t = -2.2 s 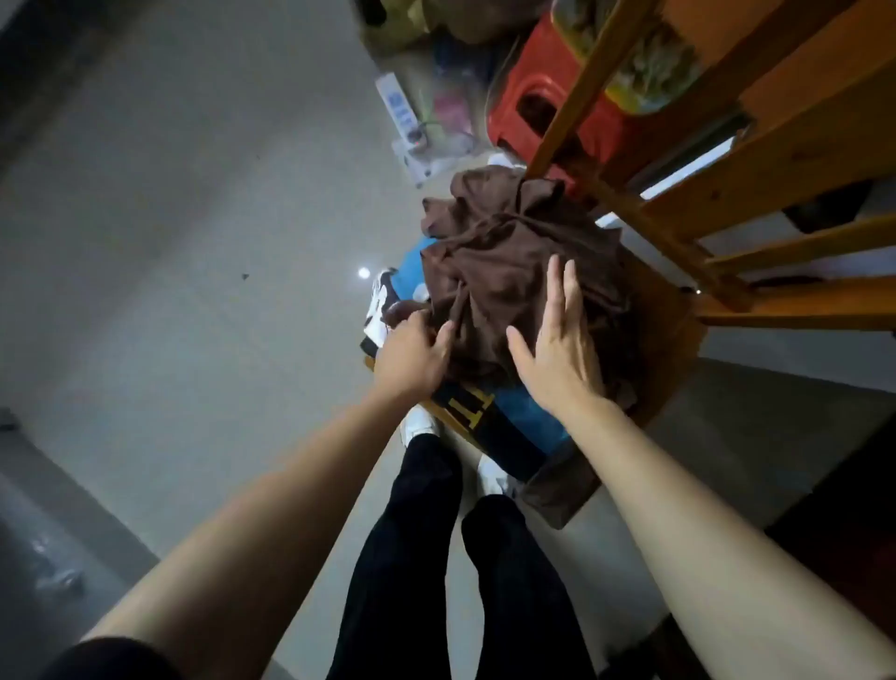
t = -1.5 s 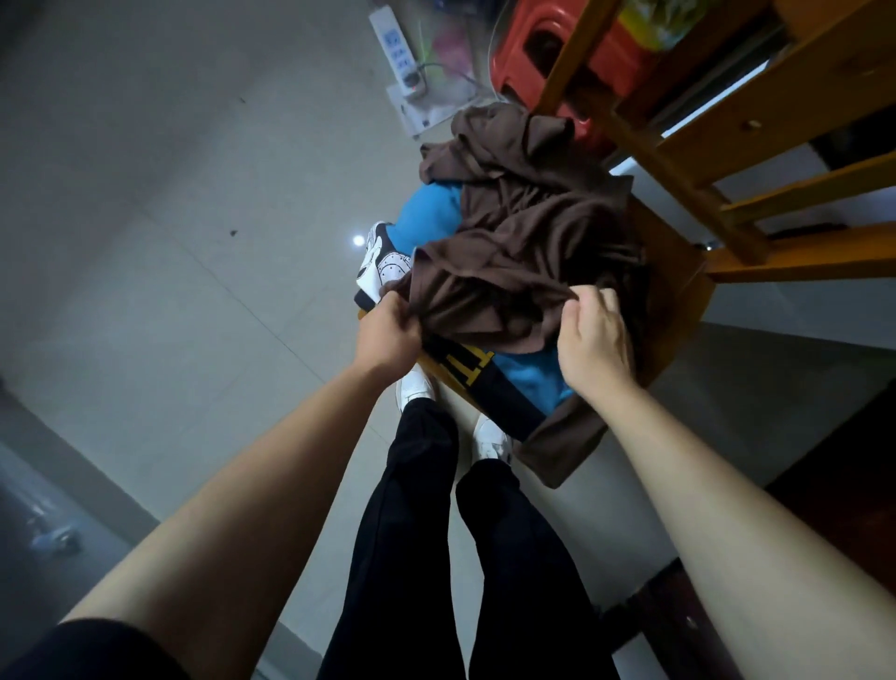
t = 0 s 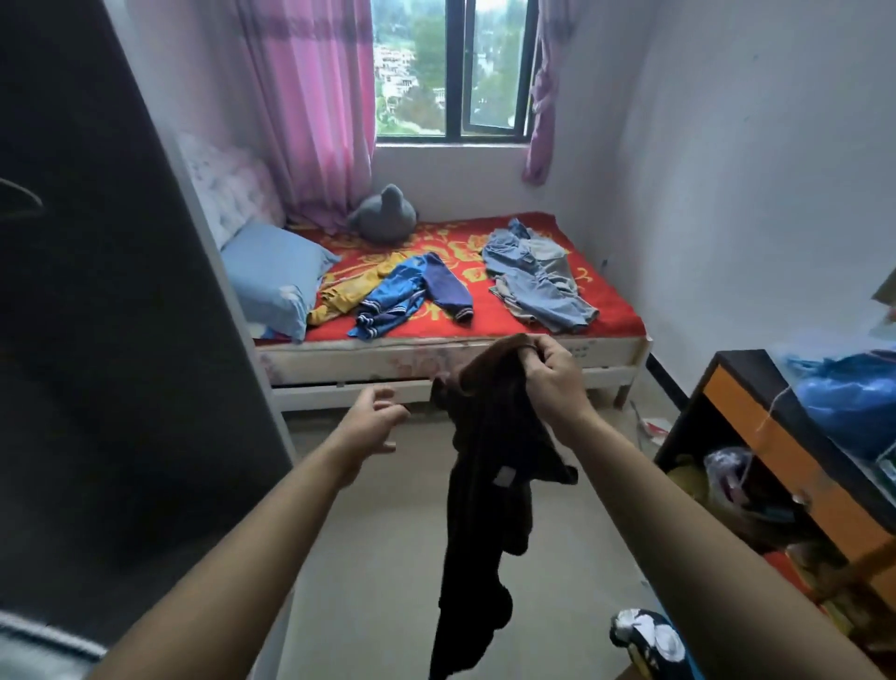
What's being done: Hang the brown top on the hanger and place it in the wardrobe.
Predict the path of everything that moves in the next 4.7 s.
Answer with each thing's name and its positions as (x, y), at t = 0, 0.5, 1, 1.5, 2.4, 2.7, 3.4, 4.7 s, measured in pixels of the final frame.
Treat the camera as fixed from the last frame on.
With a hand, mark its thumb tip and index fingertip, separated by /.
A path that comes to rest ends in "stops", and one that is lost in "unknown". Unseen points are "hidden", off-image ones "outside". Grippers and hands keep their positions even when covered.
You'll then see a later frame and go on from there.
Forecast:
brown long-sleeved top: (487, 484) (407, 330) (358, 375) (230, 293) (30, 423) (22, 363) (124, 325) (91, 342)
left hand: (404, 413)/(401, 398) (359, 457)/(382, 476) (281, 310)/(265, 297) (169, 217)/(161, 205) outside outside (62, 343)/(23, 330) outside
right hand: (520, 346)/(507, 350) (447, 221)/(433, 213) (421, 342)/(421, 347) (254, 314)/(243, 260) (96, 227)/(99, 249) (122, 359)/(119, 321) (12, 254)/(58, 270) (49, 300)/(63, 310)

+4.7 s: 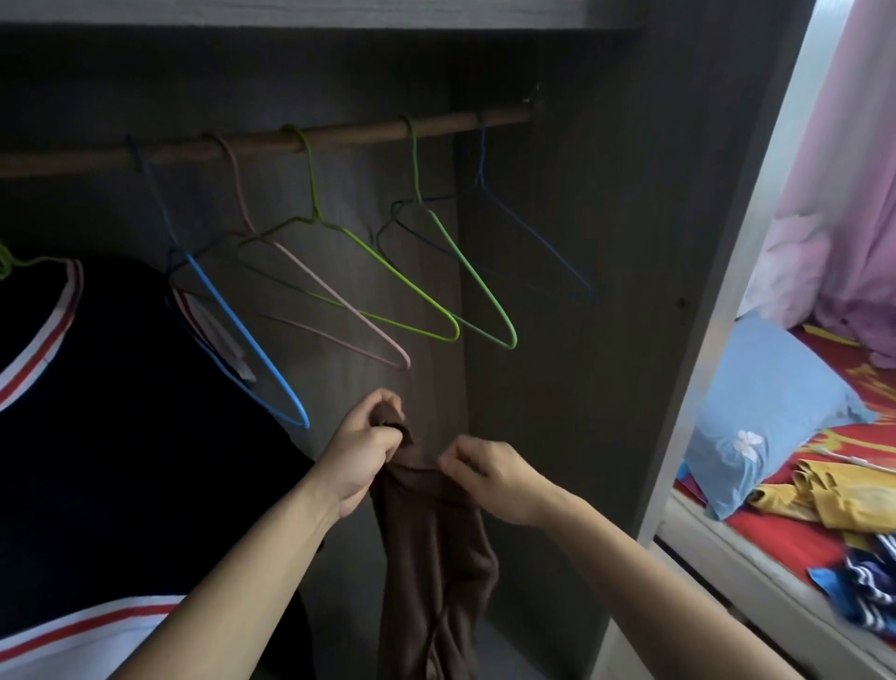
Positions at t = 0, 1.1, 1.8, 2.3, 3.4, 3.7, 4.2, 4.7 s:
brown long-sleeved top: (431, 554) (338, 550) (453, 579) (423, 554) (404, 603) (399, 636) outside outside
dark blue wire hanger: (507, 231) (507, 231) (507, 231) (503, 223) (609, 514) (584, 675) outside outside
left hand: (392, 448)/(397, 421) (362, 432)/(362, 421) (355, 443)/(373, 434) (398, 431)/(402, 428) (389, 473)/(391, 475) (407, 509)/(409, 505) (423, 544)/(418, 546) (509, 566)/(524, 566)
right hand: (442, 459)/(449, 471) (394, 470)/(393, 433) (503, 399)/(511, 406) (546, 266)/(563, 248) (590, 514)/(581, 512) (630, 584)/(602, 570) outside outside/(622, 654)

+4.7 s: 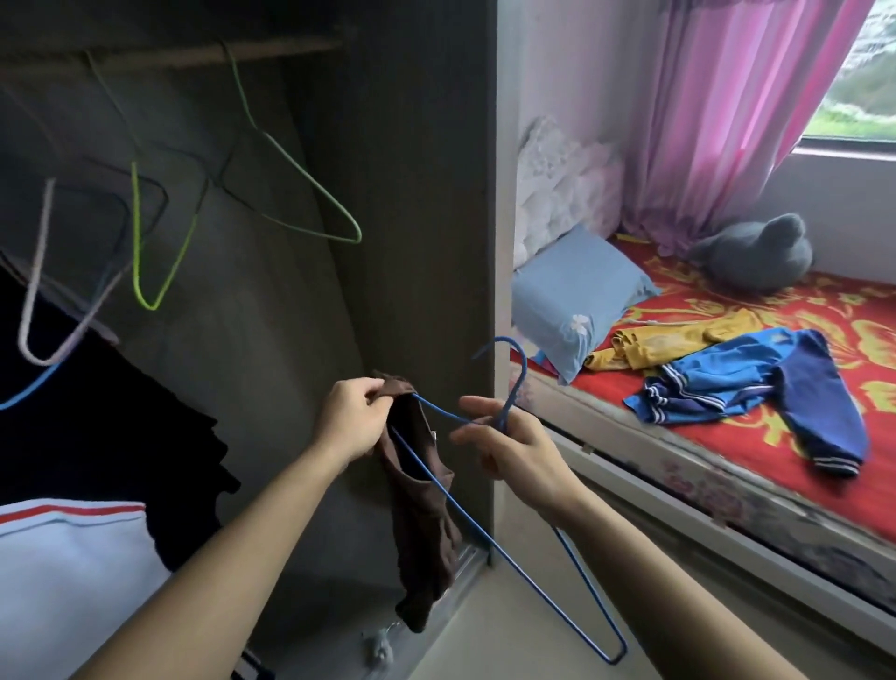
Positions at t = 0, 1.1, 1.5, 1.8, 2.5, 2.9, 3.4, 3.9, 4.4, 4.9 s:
brown long-sleeved top: (423, 519) (399, 514) (403, 493) (423, 481) (449, 477) (442, 468) (473, 474) (492, 480) (463, 451) (482, 388)
dark blue wire hanger: (490, 470) (492, 365) (491, 351) (435, 341) (422, 321) (403, 335) (485, 350) (484, 375) (451, 300) (413, 207)
left hand: (386, 392)/(398, 391) (411, 330)/(411, 342) (410, 317)/(410, 334) (353, 315)/(353, 346) (421, 297)/(394, 335) (422, 315)/(384, 346) (463, 347)/(454, 353) (396, 323)/(402, 348) (389, 335)/(392, 334) (358, 242)/(357, 220)
right hand: (464, 432)/(460, 407) (498, 391)/(516, 370) (445, 470)/(455, 462) (508, 451)/(538, 465) (591, 394)/(582, 367) (580, 423)/(607, 385) (532, 364)/(529, 359) (522, 375)/(519, 374) (509, 294)/(522, 305) (466, 208)/(483, 222)

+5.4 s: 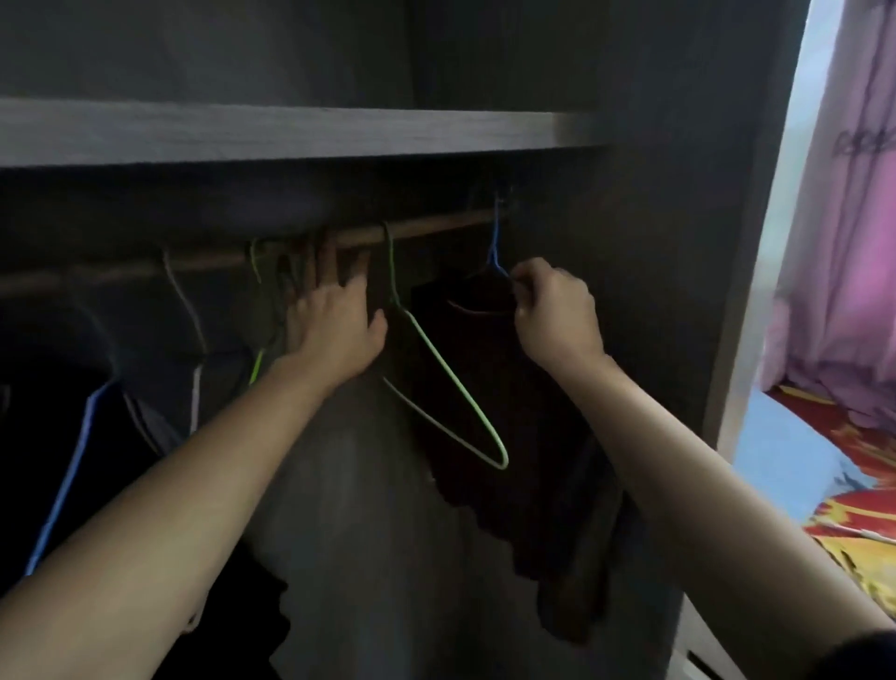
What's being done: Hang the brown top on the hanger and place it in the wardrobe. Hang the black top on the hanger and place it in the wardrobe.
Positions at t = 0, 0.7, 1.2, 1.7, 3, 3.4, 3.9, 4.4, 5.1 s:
brown long-sleeved top: (511, 428) (454, 473) (493, 529) stops
dark blue wire hanger: (496, 273) (448, 297) stops
left hand: (381, 313)/(360, 252) (359, 320)/(330, 244) (433, 650)/(416, 574) outside unknown
right hand: (522, 286)/(514, 269) (460, 326)/(461, 311) (560, 635)/(580, 572) outside unknown

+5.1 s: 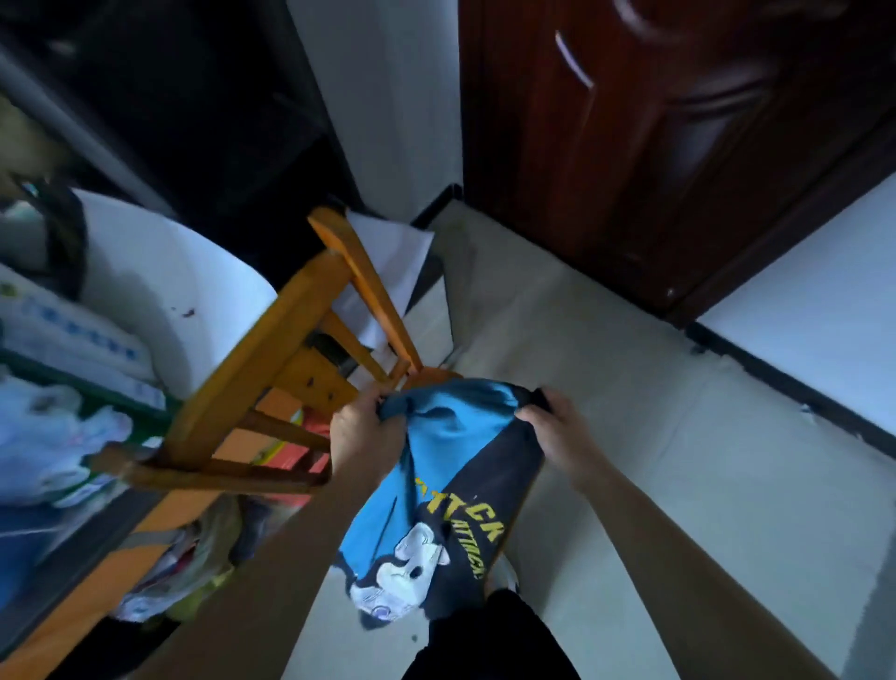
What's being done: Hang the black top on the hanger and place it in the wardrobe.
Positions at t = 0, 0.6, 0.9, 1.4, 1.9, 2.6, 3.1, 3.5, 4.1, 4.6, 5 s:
black and blue printed top: (441, 491) (551, 333) hidden hidden hidden hidden hidden hidden hidden hidden hidden
left hand: (392, 416)/(400, 403) outside unknown
right hand: (514, 410)/(525, 415) (563, 433)/(564, 442) (706, 475)/(805, 423) unknown

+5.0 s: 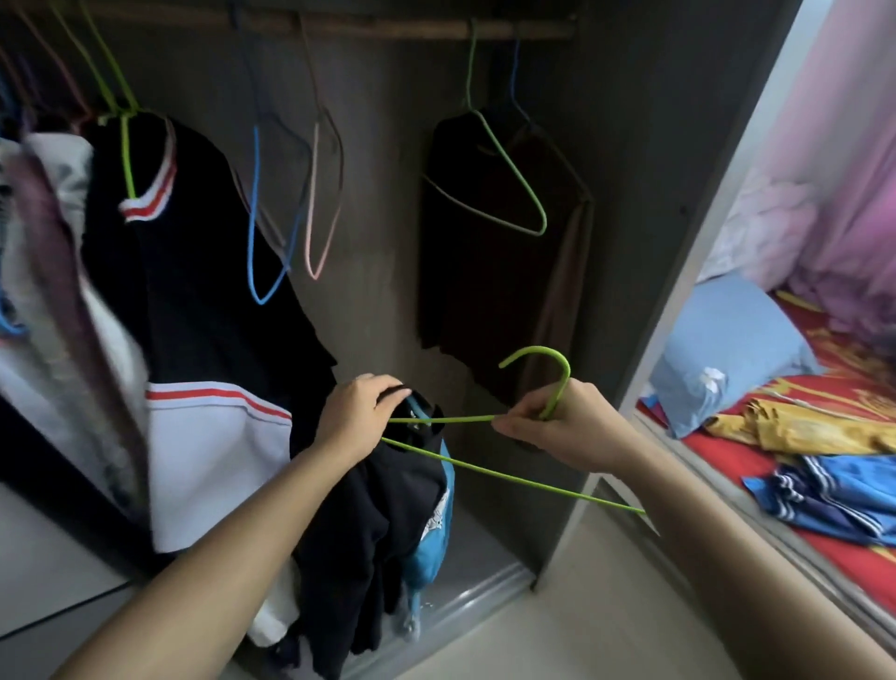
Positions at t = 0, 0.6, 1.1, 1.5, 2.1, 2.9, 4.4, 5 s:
black and blue printed top: (378, 526) (428, 522) (478, 514) (464, 508) (441, 511) (464, 494) (535, 450) (454, 288)
lime green wire hanger: (518, 442) (499, 416) (491, 412) (474, 386) (430, 352) (433, 374) (519, 260) (438, 85)
left hand: (406, 390)/(400, 390) (415, 348)/(389, 385) (484, 328)/(481, 365) (460, 333)/(443, 364) (421, 314)/(402, 344) (440, 346)/(412, 372) (440, 311)/(435, 285) (375, 113)/(360, 63)
right hand: (496, 420)/(505, 428) (515, 383)/(495, 383) (533, 373)/(532, 398) (519, 434)/(528, 428) (523, 486)/(525, 445) (554, 381)/(537, 365) (579, 248)/(582, 262) (475, 92)/(470, 110)

